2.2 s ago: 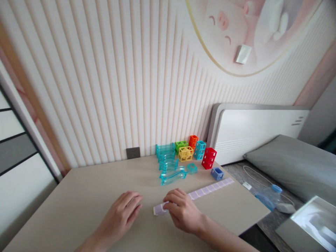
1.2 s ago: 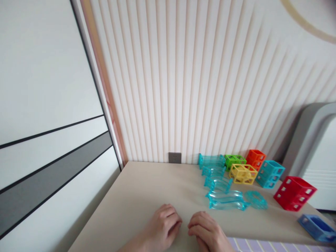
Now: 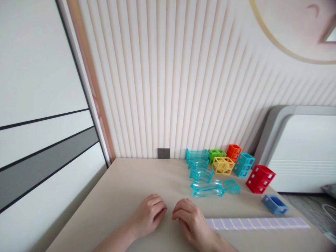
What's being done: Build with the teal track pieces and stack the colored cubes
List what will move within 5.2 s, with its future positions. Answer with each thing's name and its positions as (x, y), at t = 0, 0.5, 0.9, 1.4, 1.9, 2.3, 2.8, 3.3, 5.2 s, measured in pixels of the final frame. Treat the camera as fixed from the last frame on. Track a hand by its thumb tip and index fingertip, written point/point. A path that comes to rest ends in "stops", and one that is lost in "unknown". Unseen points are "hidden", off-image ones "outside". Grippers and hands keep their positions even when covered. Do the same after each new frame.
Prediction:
wavy teal track piece: (207, 190) (207, 190) (207, 190) (207, 190) (200, 190) (183, 201) (164, 187) (156, 179) (164, 188)
long teal track piece: (207, 186) (207, 186) (207, 186) (207, 186) (199, 187) (182, 196) (164, 183) (155, 176) (141, 175)
left hand: (164, 209)/(166, 214) (165, 211)/(167, 215) (165, 211)/(166, 217) (164, 209)/(165, 214) (163, 207)/(166, 210) (165, 212)/(167, 191) (152, 191)/(157, 178) (146, 184)/(150, 171) (145, 183)/(147, 180)
right hand: (181, 217)/(172, 222) (182, 210)/(174, 212) (196, 192)/(194, 180) (201, 193)/(197, 177) (202, 191)/(195, 183) (182, 203)/(175, 197) (159, 193)/(153, 183) (154, 183)/(149, 176) (207, 178)/(210, 168)

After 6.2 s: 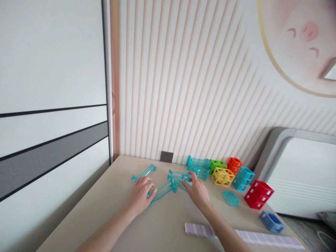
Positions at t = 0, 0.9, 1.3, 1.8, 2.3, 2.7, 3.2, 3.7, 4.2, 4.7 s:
curved teal track piece: (180, 179) (179, 187) stops
short teal track pieces: (200, 172) (197, 171) (198, 173) (196, 173) (195, 176) (190, 178) (175, 172) (154, 167) (150, 169) (150, 169)
left hand: (154, 189)/(154, 189) (150, 192)/(156, 192) (152, 193)/(158, 193) (153, 195)/(159, 195) stops
right hand: (184, 180)/(188, 174) (189, 170)/(188, 165) (207, 175)/(201, 167) (199, 179)/(197, 172) (196, 182)/(194, 173) (192, 182)/(192, 175) (177, 175)/(178, 169) (159, 171)/(161, 163) (167, 158)/(167, 158) (196, 167)/(195, 159)

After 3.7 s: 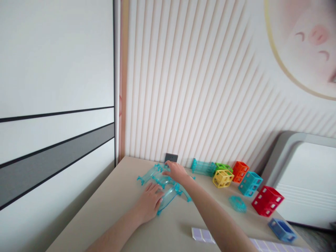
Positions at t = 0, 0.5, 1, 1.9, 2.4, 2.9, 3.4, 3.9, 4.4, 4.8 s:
straight teal track piece: (204, 167) (204, 167) (202, 166) (200, 169) (195, 171) (192, 168) (181, 165) (190, 171) stops
right hand: (164, 173)/(166, 165) (172, 160)/(172, 160) (201, 170)/(200, 162) (200, 172)/(198, 167) (194, 175)/(193, 169) (190, 172)/(190, 167) (177, 169)/(177, 164) (164, 171)/(165, 165) (166, 168)/(165, 164) (159, 180)/(154, 173)

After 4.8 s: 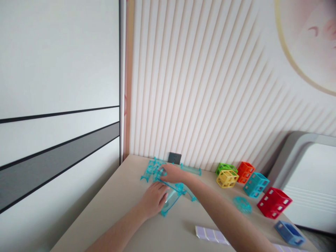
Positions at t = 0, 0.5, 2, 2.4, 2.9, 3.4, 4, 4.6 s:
teal ring piece: (243, 204) (243, 204) (239, 201) (212, 189) (191, 179) stops
green cube: (222, 166) (222, 166) (222, 166) (222, 166) (222, 166) (222, 166) (222, 166) (219, 173)
green cube: (222, 169) (222, 169) (222, 169) (222, 169) (222, 169) (222, 169) (222, 169) (220, 176)
left hand: (166, 194)/(170, 191) (167, 194)/(173, 188) (171, 202)/(176, 200) (171, 201)/(177, 200) (168, 195)/(175, 189) (157, 183)/(161, 172) (165, 188)/(168, 180) (166, 190)/(171, 184)
right hand: (163, 178)/(158, 171) (166, 166)/(164, 158) (238, 203)/(237, 199) (211, 193)/(208, 183) (183, 177)/(184, 163) (145, 195)/(137, 185) (223, 180)/(224, 175) (228, 180)/(230, 181)

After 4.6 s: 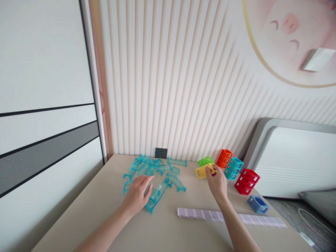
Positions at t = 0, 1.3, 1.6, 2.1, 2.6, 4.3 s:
green cube: (202, 162) (149, 162) (147, 165) (164, 174) (162, 171) (147, 165)
green cube: (203, 165) (148, 168) (146, 170) (163, 184) (161, 183) (140, 171)
green double cube block: (209, 161) (162, 163) (159, 166) (176, 181) (176, 181) (190, 165)
yellow cube: (201, 170) (152, 180) (150, 183) (157, 193) hidden (148, 186)
yellow cube: (202, 174) (152, 196) (150, 199) (157, 205) (163, 202) (153, 197)
yellow double cube block: (211, 169) (164, 187) (162, 190) (169, 202) (170, 201) (196, 177)
left hand: (150, 185)/(155, 178) (150, 178)/(150, 167) (149, 177)/(148, 167) (158, 186)/(156, 170) (160, 185)/(156, 165) (134, 168)/(143, 164)
right hand: (208, 168)/(210, 168) (169, 202)/(170, 202) (170, 205)/(166, 199) (179, 191)/(181, 172) (171, 192)/(180, 170) (186, 168)/(194, 156)

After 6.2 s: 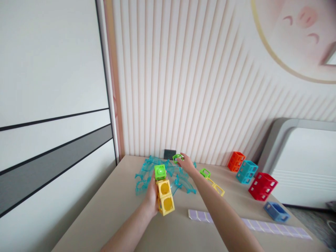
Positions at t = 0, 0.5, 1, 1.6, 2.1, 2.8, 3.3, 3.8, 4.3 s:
green cube: (160, 172) (163, 172) (184, 162) stops
green double cube block: (205, 174) (205, 174) (205, 174) (205, 174) (205, 174) (205, 174) (197, 168) (168, 187) (135, 154)
yellow cube: (164, 189) (166, 192) (163, 188) (160, 183) (128, 182) (125, 186) (127, 190) stops
yellow cube: (167, 204) (167, 206) (168, 200) (168, 193) (161, 219) (158, 222) stops
yellow double cube block: (216, 188) (216, 188) (216, 188) (216, 188) (216, 188) (222, 195) (205, 182) (182, 198) (184, 199)
left hand: (160, 171)/(167, 177) (158, 168)/(167, 169) unknown
right hand: (177, 158)/(179, 153) (163, 181)/(161, 171) (183, 165)/(184, 158) (167, 189)/(165, 176) (157, 232)/(155, 205) (199, 182)/(200, 174) (202, 181)/(203, 173) (180, 197)/(173, 187) (176, 200)/(178, 185)

